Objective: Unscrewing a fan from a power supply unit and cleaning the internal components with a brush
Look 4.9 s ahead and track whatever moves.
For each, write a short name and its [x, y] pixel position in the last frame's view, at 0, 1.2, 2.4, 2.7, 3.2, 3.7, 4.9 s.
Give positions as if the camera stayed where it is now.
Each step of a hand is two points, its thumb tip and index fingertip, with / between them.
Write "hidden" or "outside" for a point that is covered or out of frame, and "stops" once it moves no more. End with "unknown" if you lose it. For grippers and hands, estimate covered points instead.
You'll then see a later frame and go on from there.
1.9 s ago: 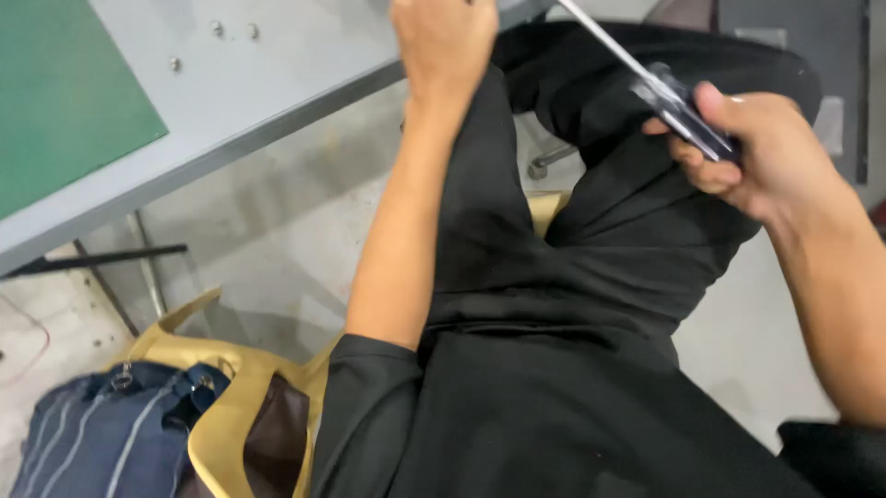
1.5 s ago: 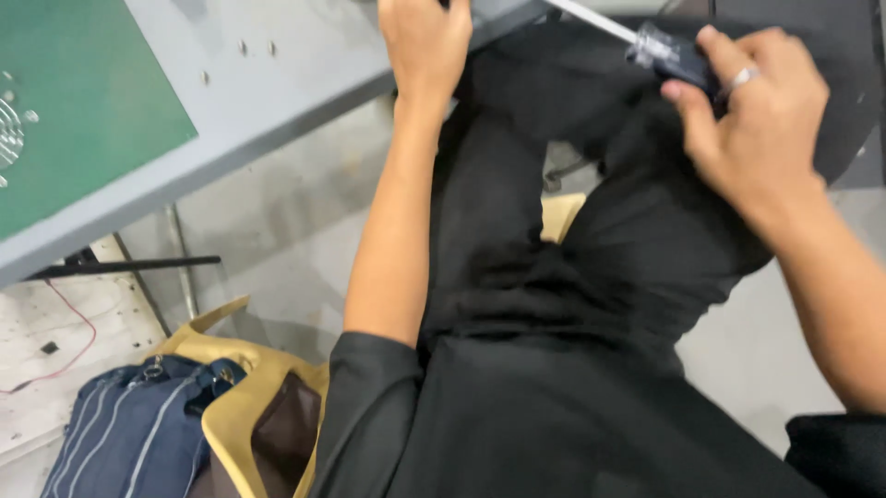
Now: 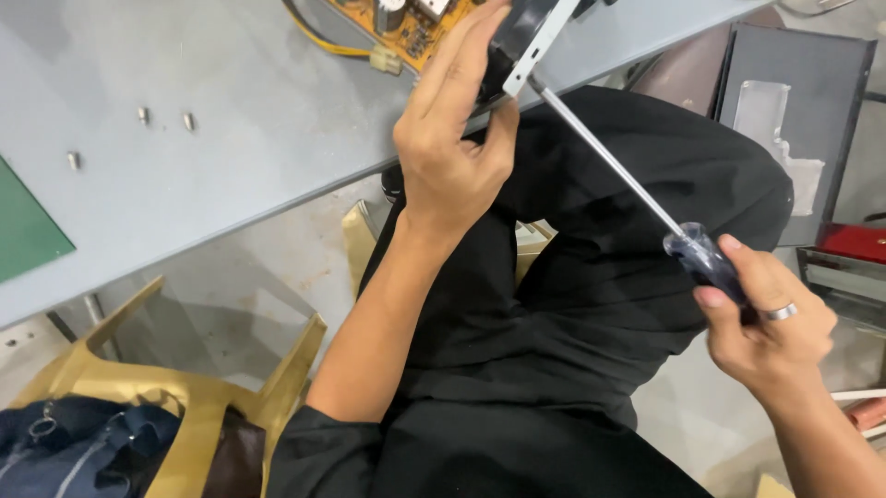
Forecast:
screwdriver with dark translucent handle: [656, 208] [666, 200] [698, 199] [676, 197] [707, 158] [541, 234] [566, 323]
open power supply unit with fan: [464, 21] [450, 36] [478, 45] [485, 48] [482, 36] outside outside
small silver screw: [188, 122] [188, 122] [188, 122] [188, 122] [188, 122] [188, 122] [423, 251]
left hand: [494, 86]/[499, 19] [514, 96]/[501, 23] [496, 95]/[494, 33] [500, 94]/[489, 29] [497, 91]/[489, 24] [409, 67]/outside [453, 256]/[452, 222]
right hand: [708, 286]/[730, 245] [752, 273]/[707, 271] [742, 283]/[797, 245] [757, 261]/[730, 245] [763, 253]/[747, 244] [620, 327]/[547, 301] [614, 377]/[640, 339]

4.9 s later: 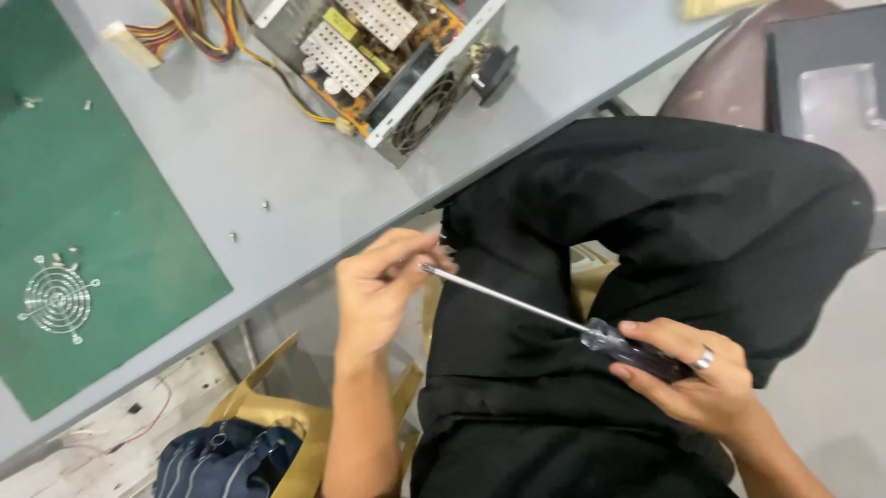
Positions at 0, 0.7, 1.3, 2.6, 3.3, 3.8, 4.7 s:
screwdriver with dark translucent handle: [561, 320] [579, 312] [585, 298] [572, 179] [576, 180] [580, 185] [586, 188]
open power supply unit with fan: [385, 48] [385, 48] [385, 48] [393, 27] [389, 25] [387, 23] [372, 39]
small silver screw: [424, 267] [434, 253] [445, 215] [448, 67] stops
left hand: [428, 263]/[431, 241] [428, 252]/[436, 241] [469, 235]/[449, 182] [452, 76]/[435, 27] [449, 78]/[434, 31] [452, 77]/[431, 13] [442, 78]/[426, 27]
right hand: [614, 367]/[629, 328] [634, 359]/[657, 318] [633, 347]/[661, 309] [609, 241]/[633, 206] [618, 235]/[640, 211] [645, 207]/[629, 213] [641, 279]/[663, 224]

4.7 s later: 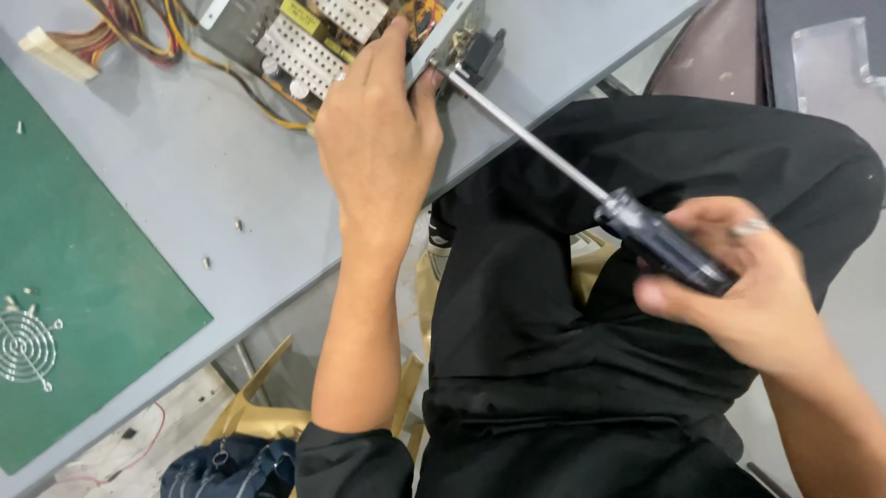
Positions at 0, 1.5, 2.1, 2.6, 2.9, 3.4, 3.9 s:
screwdriver with dark translucent handle: [588, 185] [591, 168] [597, 169] [584, 175] [597, 168] [578, 166] [595, 157]
open power supply unit with fan: [339, 39] [326, 55] [327, 70] [338, 76] [337, 79] [334, 80] [335, 92]
small silver screw: [435, 64] [435, 64] [438, 62] [438, 58] [447, 60] [445, 59] [459, 55]
left hand: [422, 77]/[400, 20] [431, 80]/[400, 29] [431, 81]/[399, 58] [426, 74]/[401, 73] [431, 77]/[398, 68] [387, 105]/[403, 87] [385, 107]/[405, 83]
right hand: [654, 281]/[675, 221] [640, 232]/[676, 203] [684, 285]/[676, 203] [678, 229]/[631, 242] [644, 244]/[692, 205] [671, 215]/[623, 248] [654, 216]/[661, 184]

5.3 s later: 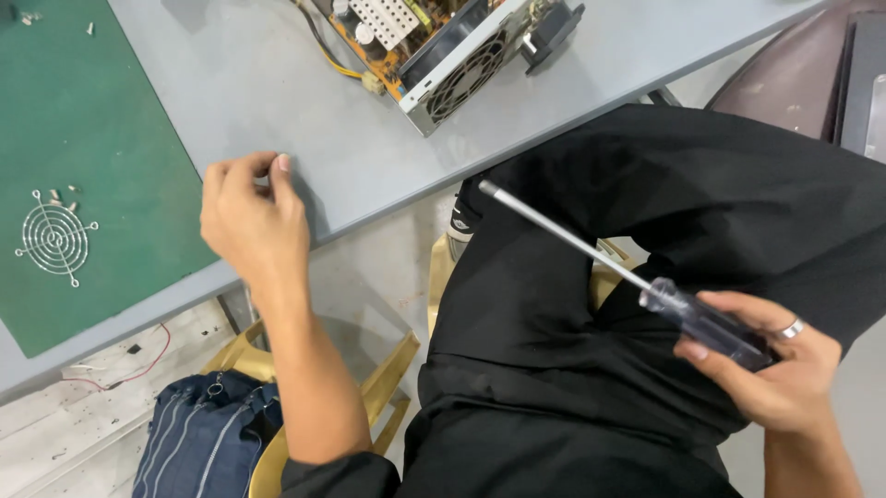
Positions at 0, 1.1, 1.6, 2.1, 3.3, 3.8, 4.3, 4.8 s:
screwdriver with dark translucent handle: [630, 277] [603, 308] [595, 311] [592, 256] [548, 224] [557, 222] stops
small silver screw: hidden [449, 244] [463, 250] [501, 151] [443, 123] [451, 121] stops
left hand: [281, 164]/[284, 163] [448, 246]/[449, 235] [463, 251]/[469, 242] [431, 170]/[396, 114] [445, 133]/[420, 116] [455, 128]/[428, 122] [452, 124]/[431, 116] [448, 124]/[433, 87]
right hand: [684, 349]/[709, 298] [672, 361]/[679, 312] [663, 360]/[655, 327] [630, 321]/[631, 290] [594, 288]/[599, 265] [599, 279]/[620, 244] [612, 295]/[612, 256] [632, 281]/[637, 288]

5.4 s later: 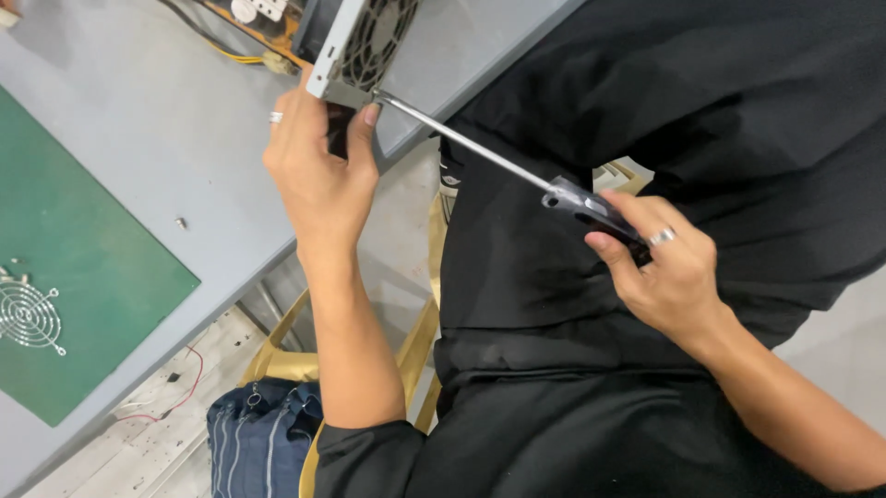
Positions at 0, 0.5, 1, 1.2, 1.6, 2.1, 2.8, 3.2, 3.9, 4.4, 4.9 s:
screwdriver with dark translucent handle: [523, 173] [517, 182] [517, 190] [516, 193] [512, 195] [518, 182] [521, 175] [516, 187] [510, 188] [527, 163] [523, 180]
open power supply unit with fan: [293, 21] outside outside outside outside outside outside outside [295, 3] [303, 7] outside
left hand: [366, 110]/[329, 62] [368, 108]/[344, 93] [368, 105]/[341, 95] [364, 107]/[339, 92] [369, 101]/[350, 102] [370, 103]/[348, 93] [369, 101]/[345, 79] [360, 100]/[336, 71] [362, 104]/[328, 65] [371, 103]/[333, 61] [368, 99]/[352, 89]
right hand: [596, 233]/[604, 203] [573, 246]/[599, 199] [595, 226]/[572, 238] [562, 285]/[592, 207] [590, 228]/[545, 239] [584, 244]/[595, 205] [578, 239]/[603, 196] [594, 213]/[576, 254] [582, 229]/[553, 239] [591, 214]/[612, 183] [605, 219]/[574, 224]

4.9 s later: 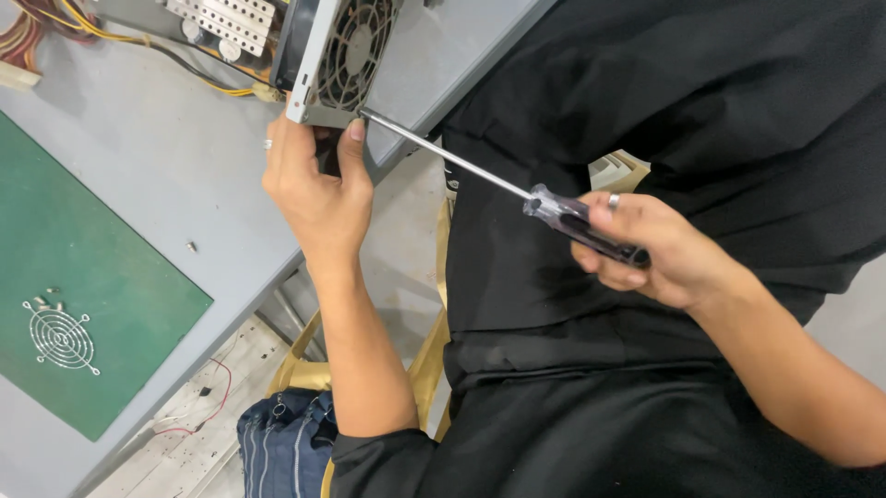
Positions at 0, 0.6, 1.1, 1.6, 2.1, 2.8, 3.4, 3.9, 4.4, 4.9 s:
screwdriver with dark translucent handle: [508, 185] [506, 197] [512, 187] [510, 192] [544, 208] [550, 249] [563, 257] [526, 269] [537, 247] [534, 188]
small silver screw: [191, 246] [191, 246] [191, 246] [284, 227] [383, 206] [385, 213] [395, 238] [383, 229] [390, 208] [397, 109]
left hand: [348, 121]/[331, 113] [354, 129]/[312, 100] [196, 259]/[164, 260] [225, 246]/[229, 245] [385, 213]/[377, 202] [385, 222]/[378, 204] [398, 239]/[399, 232] [414, 241]/[411, 221] [384, 220]/[405, 177] [319, 168]/[240, 134]
right hand: [591, 219]/[562, 224] [584, 224]/[557, 237] [578, 247]/[569, 223] [581, 254]/[570, 219] [631, 254]/[606, 249] [639, 285]/[614, 252] [646, 293]/[623, 251] [595, 313]/[574, 279] [605, 290]/[585, 251] [594, 250]/[590, 207]

